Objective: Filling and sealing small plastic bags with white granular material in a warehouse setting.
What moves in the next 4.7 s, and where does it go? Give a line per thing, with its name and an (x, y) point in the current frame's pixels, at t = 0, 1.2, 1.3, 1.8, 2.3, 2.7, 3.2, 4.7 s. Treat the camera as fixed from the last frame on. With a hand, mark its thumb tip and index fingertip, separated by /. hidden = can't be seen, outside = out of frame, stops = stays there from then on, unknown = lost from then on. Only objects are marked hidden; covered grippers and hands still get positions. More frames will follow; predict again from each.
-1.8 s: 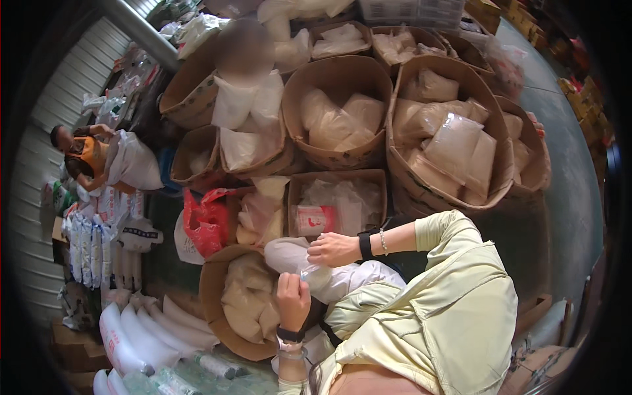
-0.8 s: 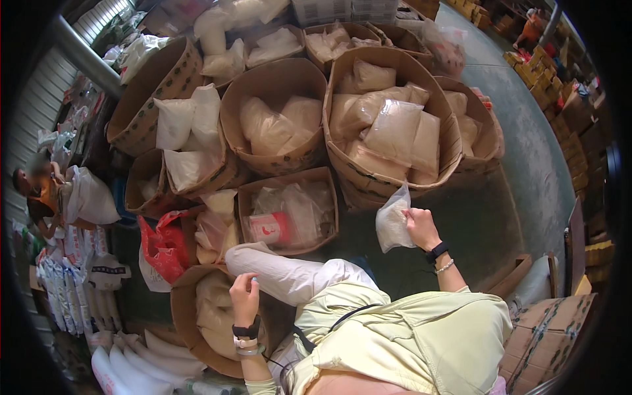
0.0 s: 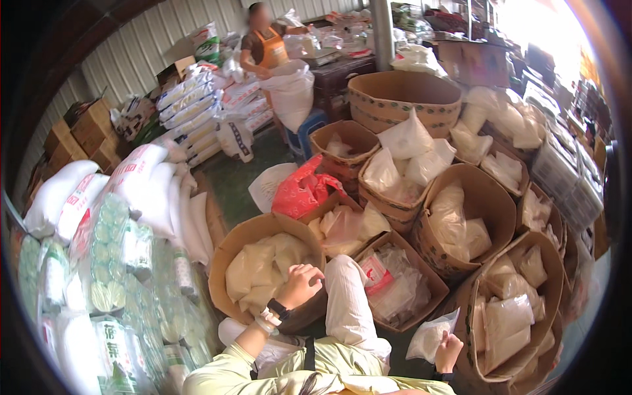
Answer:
sealed bag of white granules: (431, 338) (559, 304) (582, 275) hidden hidden hidden hidden hidden
left hand: (320, 282)/(320, 280) (309, 276)/(313, 273) (309, 277)/(312, 273) (293, 284)/(294, 281) (253, 313)/(251, 318) (250, 321)/(252, 320) (256, 327)/(255, 325) (320, 315)/(324, 310)
right hand: (447, 332)/(445, 345) (575, 301)/(575, 303) (595, 275)/(594, 275) (442, 280)/(443, 293) (389, 283)/(395, 295) (368, 245)/(372, 245) (351, 246)/(348, 235) (372, 284)/(365, 283)

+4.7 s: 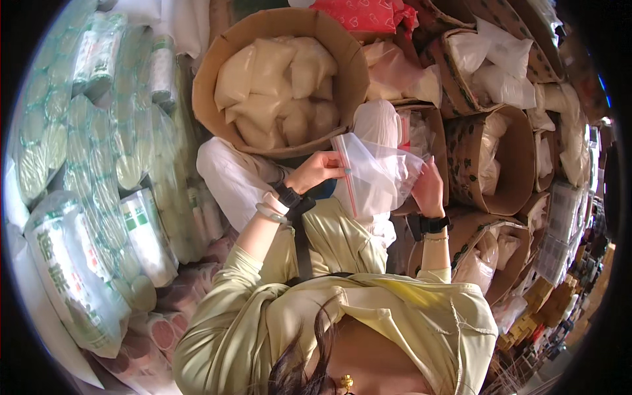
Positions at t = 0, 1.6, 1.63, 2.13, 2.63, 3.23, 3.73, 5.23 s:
clear zip bag: (373, 178) (337, 151) (359, 147) (330, 144) (314, 130) (309, 171) (306, 176) (281, 180)
clear zip bag: (393, 172) (420, 108) (457, 108) hidden hidden hidden hidden hidden
left hand: (346, 169)/(353, 164) (307, 151)/(304, 144) (319, 148)/(317, 140) (301, 141)/(306, 137) (319, 140)/(314, 137) (302, 149)/(307, 150) (293, 170)/(297, 172) (260, 183)/(258, 195)
right hand: (421, 165)/(411, 156) (440, 113)/(441, 115) (459, 115)/(461, 116) (429, 93)/(431, 93) (320, 158)/(331, 153) (314, 159)/(323, 169) (311, 163)/(319, 176) (303, 156)/(307, 156)

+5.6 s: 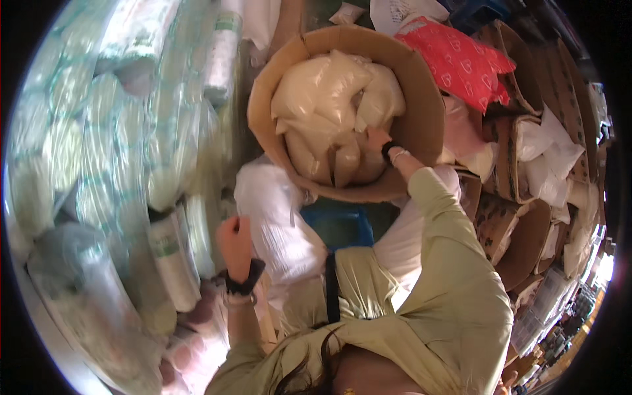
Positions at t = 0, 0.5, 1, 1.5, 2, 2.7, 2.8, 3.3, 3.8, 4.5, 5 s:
clear zip bag: (259, 209) (252, 209) (310, 195) (416, 230) (469, 247) (468, 251) (466, 251) (447, 262) (443, 254) (425, 243) (413, 259)
small labeled bag of white granules: (347, 160) (344, 173) (362, 181) (448, 328) (425, 309) (425, 296) (419, 292) (425, 299) (421, 292) (406, 282) (403, 289)
left hand: (243, 219)/(241, 231) (234, 227)/(238, 240) (290, 202)/(283, 209) (422, 226)/(408, 225) (437, 266)/(437, 261) (430, 251)/(426, 246) (420, 236)/(417, 239) (429, 235)/(435, 252) (415, 239)/(414, 245) (399, 235)/(400, 240) (386, 266)/(389, 269)
right hand: (360, 139)/(363, 138) (347, 167)/(347, 167) (378, 177)/(376, 173) (462, 278)/(463, 282) (437, 268)/(436, 267) (463, 271)/(462, 272) (459, 273)/(459, 273) (446, 275)/(441, 263) (444, 289)/(442, 283) (427, 268)/(421, 273) (415, 292)/(406, 286)

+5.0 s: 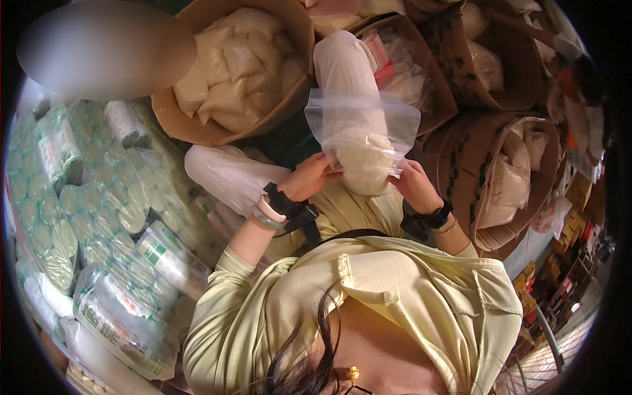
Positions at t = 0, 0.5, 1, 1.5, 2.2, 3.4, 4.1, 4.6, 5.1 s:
clear zip bag: (362, 126) (365, 143) (369, 140) (369, 129) (383, 122) (374, 133) (382, 139) (380, 133) (370, 121)
small labeled bag of white granules: (363, 162) (362, 161) (367, 157) (376, 152) (384, 120) (371, 140) (373, 148) (373, 141) (364, 130)
left hand: (336, 151)/(346, 153) (338, 160)/(348, 153) (336, 155)/(347, 156) (340, 145)/(347, 152) (346, 125)/(335, 137) (348, 106)/(341, 115) (343, 121)/(332, 127) (349, 141)/(353, 126) (327, 121)/(335, 111)
right hand: (396, 159)/(382, 159) (390, 166)/(383, 177) (392, 166)/(388, 179) (404, 162)/(398, 169) (408, 147)/(426, 120) (408, 154)/(416, 152) (437, 118)/(441, 123) (431, 124)/(425, 118) (422, 118)/(420, 114)

